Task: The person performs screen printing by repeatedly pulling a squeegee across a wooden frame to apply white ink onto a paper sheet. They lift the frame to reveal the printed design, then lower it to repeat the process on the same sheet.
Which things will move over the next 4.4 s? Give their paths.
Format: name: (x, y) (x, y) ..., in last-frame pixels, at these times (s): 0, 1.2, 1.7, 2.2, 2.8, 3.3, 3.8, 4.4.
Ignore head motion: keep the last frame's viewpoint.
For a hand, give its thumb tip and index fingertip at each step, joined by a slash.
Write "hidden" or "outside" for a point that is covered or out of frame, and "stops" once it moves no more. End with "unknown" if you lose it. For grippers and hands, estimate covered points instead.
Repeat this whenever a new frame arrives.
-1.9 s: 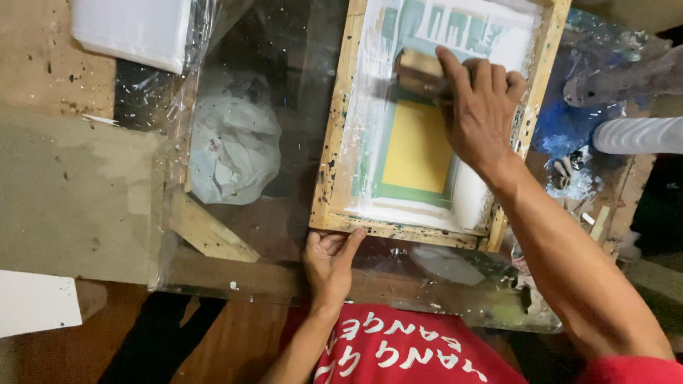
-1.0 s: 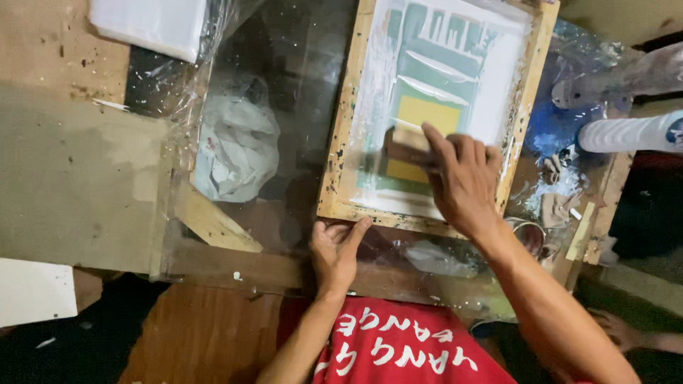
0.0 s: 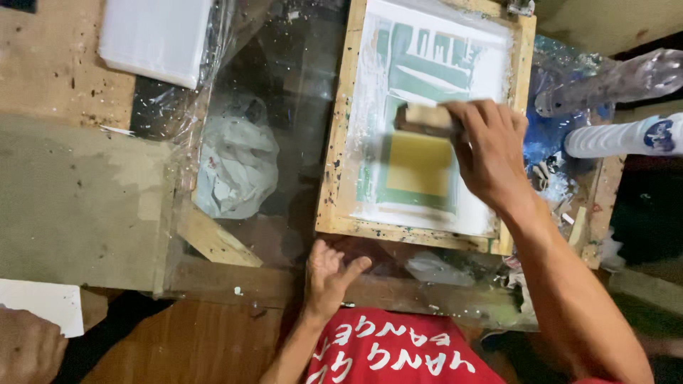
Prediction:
wooden squeegee: (440, 122) hidden outside outside outside (663, 9) outside outside
wooden screen printing frame: (429, 117) hidden (606, 42) (612, 50) (608, 59) (530, 58) (509, 45) (585, 59)
clear sheet with white print: hidden hidden hidden hidden hidden (341, 180) (234, 248) (224, 237)
left hand: (365, 269)/(323, 243) (309, 122)/(340, 129) (340, 102)/(347, 106) (364, 165)/(369, 154) (375, 141)/(377, 144) (220, 170)/(217, 169) (250, 207)/(211, 186) (388, 204)/(395, 192)

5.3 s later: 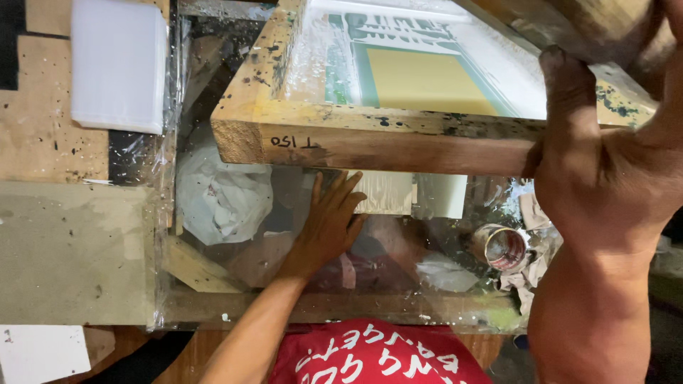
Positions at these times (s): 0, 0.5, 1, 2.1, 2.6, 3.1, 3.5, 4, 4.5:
wooden squeegee: (576, 32) (575, 46) (461, 189) (391, 223) (393, 161) (383, 193) (380, 192) (379, 123) (383, 187)
wooden screen printing frame: (427, 73) (430, 77) (408, 120) (393, 129) (392, 126) (387, 131) (391, 128) (386, 133) (388, 133)
left hand: (366, 219)/(365, 206) (365, 219)/(364, 204) (355, 302)/(312, 257) (343, 280)/(328, 280) (346, 275)/(326, 282) (343, 265)/(330, 259) (344, 261)/(332, 264) (343, 261)/(330, 261) (352, 258)/(336, 262)
right hand: (566, 64)/(661, 1) (557, 73)/(645, 24) (492, 218)/(489, 175) (411, 229)/(392, 209) (410, 171)/(397, 151) (402, 206)/(386, 176) (398, 206)/(378, 180) (396, 148)/(379, 112) (394, 196)/(380, 169)

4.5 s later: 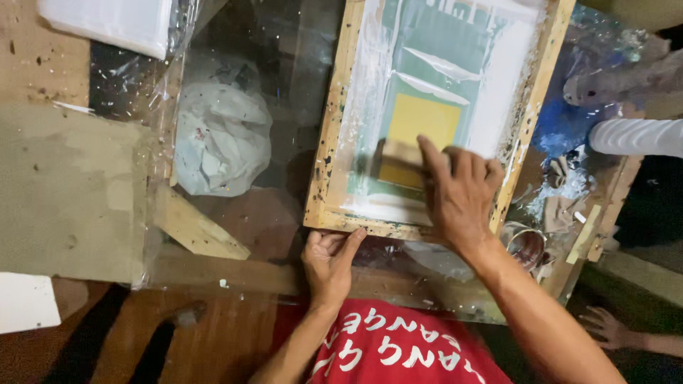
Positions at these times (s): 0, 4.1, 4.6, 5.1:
wooden squeegee: (422, 163) hidden outside (512, 181)
wooden screen printing frame: (435, 101) hidden (636, 41) (470, 99)
left hand: (371, 234)/(350, 235) (384, 222)/(372, 185) (405, 197)/(387, 180) (382, 297)/(344, 252)

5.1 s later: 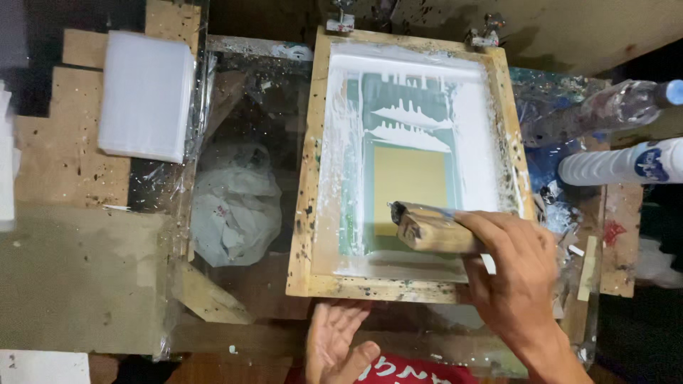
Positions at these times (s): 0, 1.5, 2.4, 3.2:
wooden squeegee: (448, 230) (395, 264) (390, 242) (388, 189)
left hand: (369, 352)/(335, 311) (364, 320)/(343, 309) (355, 295)/(355, 299) (354, 294)/(345, 304)
right hand: (476, 253)/(464, 221) (411, 269)/(398, 249) (407, 255)/(388, 226) (401, 210)/(388, 176)

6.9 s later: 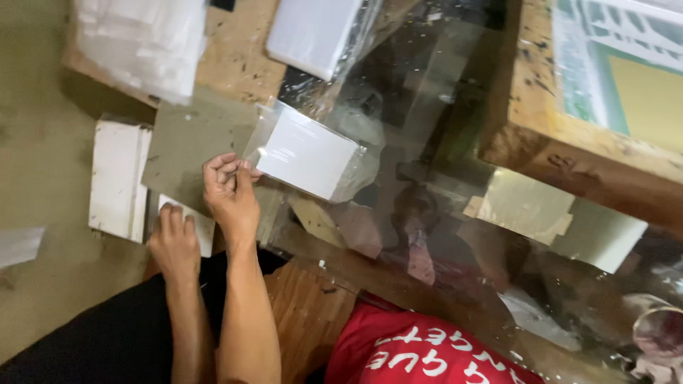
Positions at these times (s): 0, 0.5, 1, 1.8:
wooden squeegee: hidden (640, 252) (586, 77) (514, 261)
wooden screen printing frame: hidden (598, 143) (562, 151) (560, 145)
clear sheet with white print: (306, 153) (296, 168) hidden hidden
left hand: (183, 218)/(184, 223) (260, 157)/(264, 142) (457, 302)/(438, 259) (457, 291)/(444, 259)

